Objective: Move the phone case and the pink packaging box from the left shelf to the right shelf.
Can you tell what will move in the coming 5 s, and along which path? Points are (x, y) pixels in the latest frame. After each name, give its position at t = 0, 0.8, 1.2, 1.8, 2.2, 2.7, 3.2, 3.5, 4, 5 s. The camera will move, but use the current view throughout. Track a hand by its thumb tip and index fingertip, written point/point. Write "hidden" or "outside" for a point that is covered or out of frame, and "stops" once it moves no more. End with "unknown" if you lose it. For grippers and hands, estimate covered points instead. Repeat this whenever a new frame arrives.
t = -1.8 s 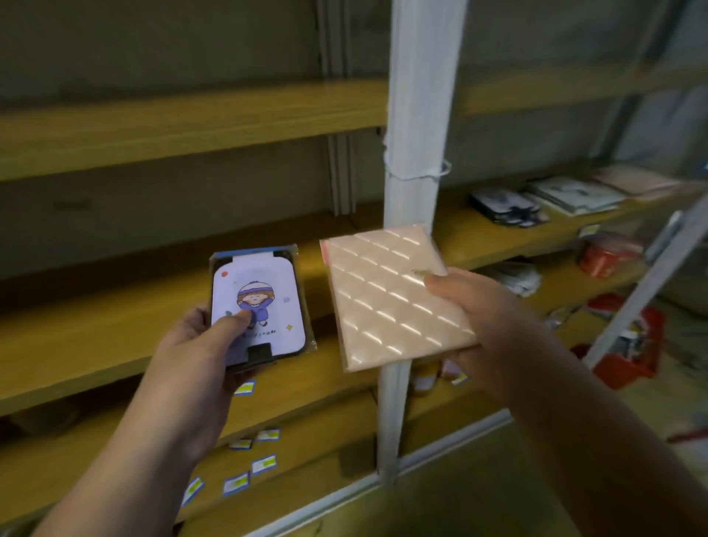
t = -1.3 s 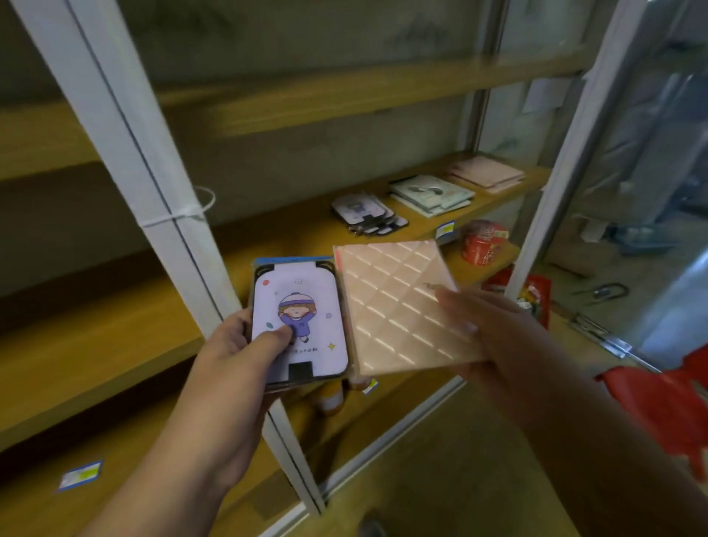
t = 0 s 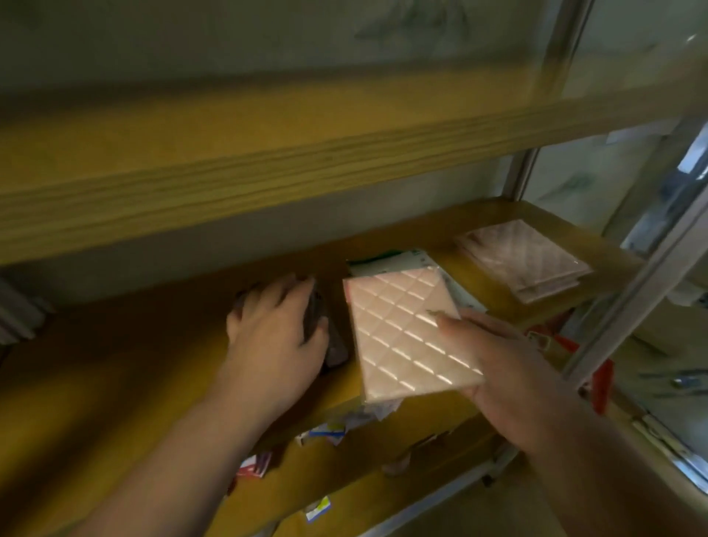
lavender cartoon phone case: (304, 327) (282, 312) (282, 312) (282, 312) (282, 312) (294, 304) (296, 313) (293, 298) (280, 311) (256, 331)
pink quilted packaging box: (409, 332) (512, 254) (509, 259) (524, 255) stops
stack of cartoon phone cases: (315, 340) (315, 340) (315, 340) (315, 340) (315, 340) (295, 335) (288, 340) (273, 306) (284, 300) (263, 348)
stack of green footprint packets: (415, 277) (415, 277) (415, 277) (415, 277) (415, 277) (415, 277) (415, 277) (415, 277) (415, 277) (411, 293)
left hand: (322, 317)/(313, 274) (498, 276)/(476, 238) (509, 277)/(483, 240) (396, 315)/(354, 294) (241, 321)/(200, 314) (280, 325)/(278, 309) (287, 312)/(277, 303) (279, 320)/(243, 280) (290, 333)/(253, 294) (414, 308)/(359, 290)
right hand: (437, 327)/(427, 318) (563, 227)/(577, 226) (558, 235)/(554, 219) (441, 287)/(424, 259) (306, 317)/(310, 281) (290, 331)/(290, 300) (281, 332)/(321, 281) (280, 304)/(284, 281) (272, 335)/(283, 294) (431, 262)/(449, 261)

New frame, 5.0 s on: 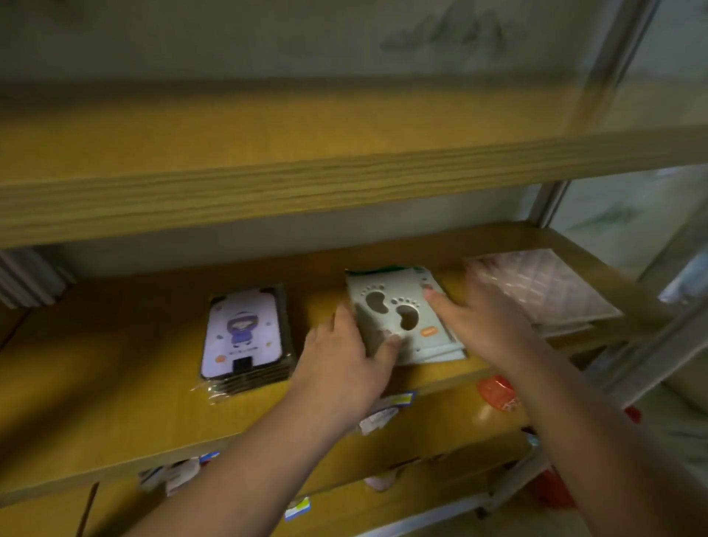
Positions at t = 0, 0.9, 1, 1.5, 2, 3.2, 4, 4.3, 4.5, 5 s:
pink quilted packaging box: (545, 286) (545, 286) (545, 286) (545, 286) (545, 286) (523, 287) (532, 275) (526, 275) (519, 282) (516, 282)
stack of green footprint packets: (403, 314) (432, 292) (435, 272) (422, 276) (405, 306) (440, 300) stops
stack of pink quilted boxes: (539, 296) (539, 296) (539, 296) (539, 296) (539, 296) (532, 296) (535, 260) (534, 273) (527, 286) (526, 288)
left hand: (397, 332)/(350, 303) (418, 288)/(405, 284) (427, 283)/(408, 269) (431, 299)/(401, 276) (408, 298)/(355, 291) (551, 273)/(543, 277) (564, 289)/(526, 246) (569, 273)/(529, 270) (553, 271)/(521, 290) (545, 263)/(505, 283)
right hand: (425, 286)/(450, 286) (447, 275)/(438, 284) (452, 265)/(442, 263) (440, 283)/(431, 274) (418, 280)/(422, 295) (579, 280)/(570, 300) (581, 275)/(594, 242) (572, 260)/(570, 257) (555, 265)/(561, 279) (560, 263)/(557, 269)

